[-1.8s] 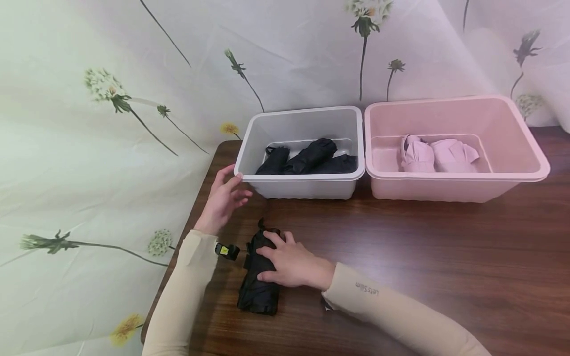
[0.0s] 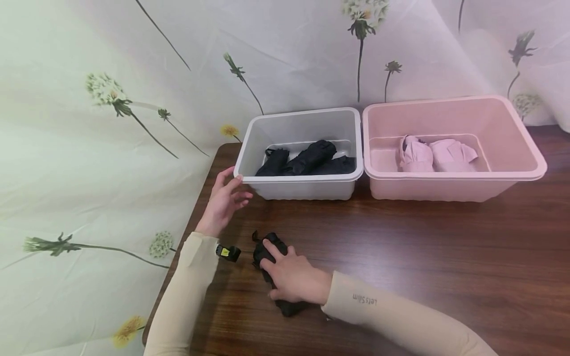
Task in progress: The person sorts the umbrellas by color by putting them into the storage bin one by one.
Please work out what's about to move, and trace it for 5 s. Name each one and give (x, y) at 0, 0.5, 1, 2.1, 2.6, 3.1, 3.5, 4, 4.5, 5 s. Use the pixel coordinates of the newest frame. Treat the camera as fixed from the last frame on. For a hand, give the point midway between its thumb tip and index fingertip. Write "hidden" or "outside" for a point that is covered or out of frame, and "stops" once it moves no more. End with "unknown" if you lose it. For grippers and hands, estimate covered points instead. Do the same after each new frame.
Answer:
black folded umbrella: (281, 275) (281, 274) (283, 272) (280, 263) (277, 252) (278, 231) (284, 205) (298, 174) (308, 158) (310, 151)
right hand: (254, 281) (255, 275) (258, 269) (261, 254) (260, 240) (265, 219) (273, 195) (290, 165) (303, 150) (303, 142)

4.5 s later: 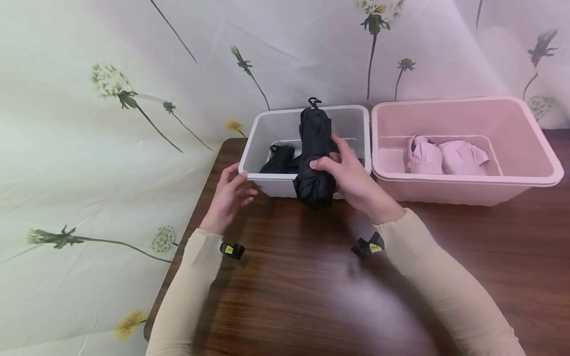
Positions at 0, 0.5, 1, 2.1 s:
black folded umbrella: (315, 156) (318, 149) (316, 150) (293, 147)
right hand: (310, 148) (311, 140) (302, 139) (312, 134)

